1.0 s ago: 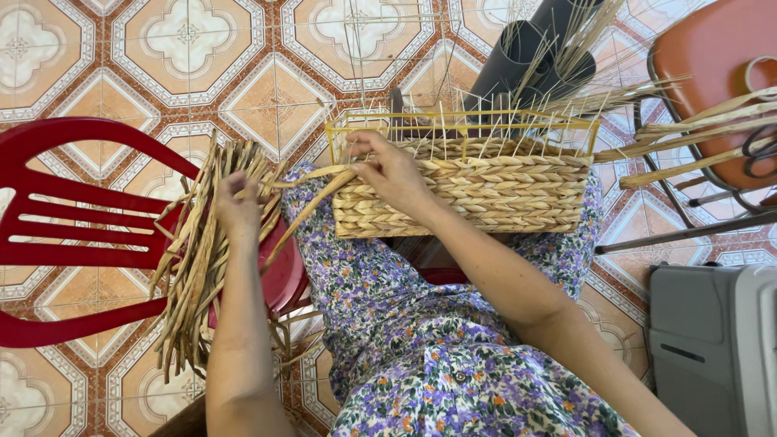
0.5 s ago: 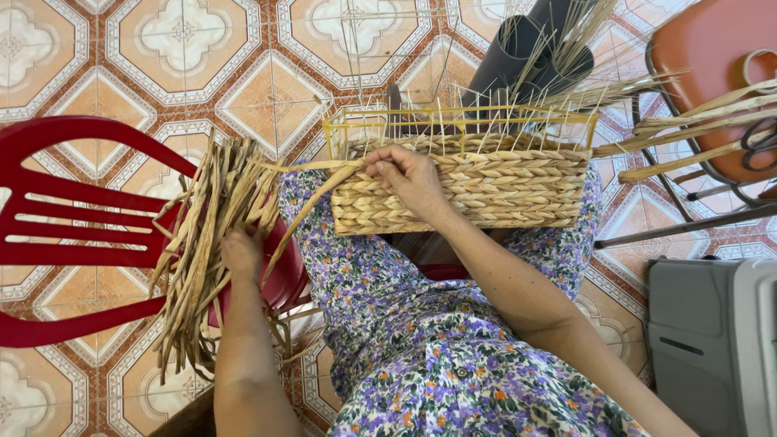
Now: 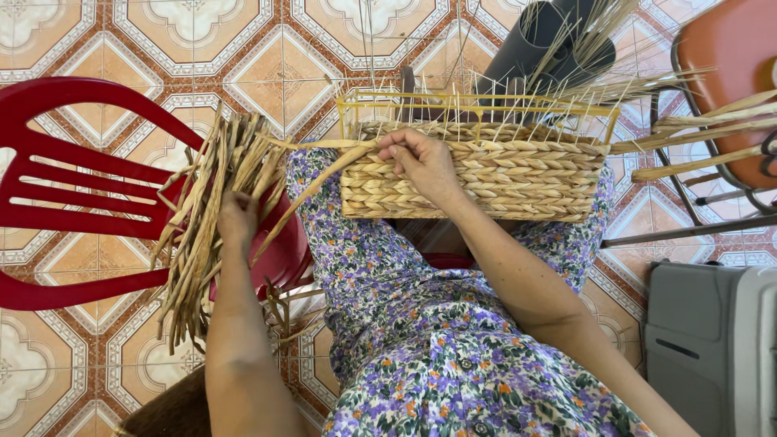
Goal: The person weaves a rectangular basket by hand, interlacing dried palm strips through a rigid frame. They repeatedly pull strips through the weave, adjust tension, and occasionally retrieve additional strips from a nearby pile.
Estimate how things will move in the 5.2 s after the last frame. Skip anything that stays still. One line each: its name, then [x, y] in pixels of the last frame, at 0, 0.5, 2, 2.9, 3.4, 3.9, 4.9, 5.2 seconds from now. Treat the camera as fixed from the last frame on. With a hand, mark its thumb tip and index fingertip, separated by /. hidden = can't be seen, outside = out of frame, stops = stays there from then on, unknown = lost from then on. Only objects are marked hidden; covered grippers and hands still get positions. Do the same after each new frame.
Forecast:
dried palm strip: [246, 180] [217, 104] [298, 207] [283, 227] [227, 177] [238, 165] [387, 61] [380, 63]
left hand: [256, 196]/[248, 195] [204, 119]/[201, 111] [350, 139]/[348, 128] [338, 155]/[343, 133] [319, 144]/[318, 142] [329, 140]/[317, 131] [331, 134]/[338, 118] [335, 135]/[345, 122]
right hand: [392, 149]/[382, 144] [385, 134]/[376, 127] [367, 138]/[375, 135] [359, 112]/[364, 111] [343, 145]/[348, 141] [346, 141]/[351, 136] [337, 161]/[347, 141] [326, 159]/[347, 133]

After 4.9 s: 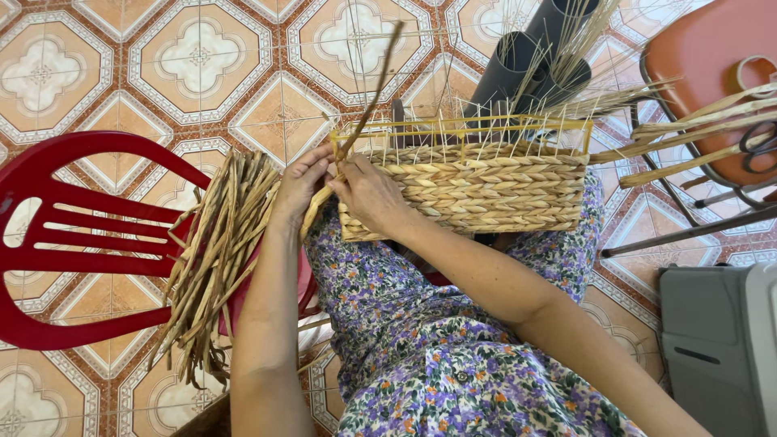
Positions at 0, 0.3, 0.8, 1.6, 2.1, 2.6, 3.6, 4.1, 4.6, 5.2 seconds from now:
rectangular woven basket with yellow frame: [464, 180] [463, 182] [460, 180] [459, 179] [461, 181] [488, 163] [477, 182] [470, 177] [470, 179] [458, 183]
dried palm strip: [374, 95] [368, 97] [356, 132] [256, 174] [280, 204] [323, 145] [475, 231] [430, 258] [475, 236] [480, 239]
left hand: [327, 163]/[334, 149] [332, 164]/[340, 151] [305, 182]/[305, 164] [332, 191]/[321, 185] [332, 172]/[332, 166] [313, 129]/[316, 119] [402, 184]/[377, 149] [554, 222]/[548, 167] [533, 180]/[539, 197] [559, 220]/[567, 168]
right hand: [333, 186]/[342, 167] [323, 185]/[342, 161] [349, 170]/[345, 158] [349, 165]/[342, 159] [340, 168]/[344, 166] [387, 126]/[389, 126] [574, 182]/[574, 161] [561, 176]/[564, 167] [565, 184]/[567, 178] [557, 177]/[553, 169]

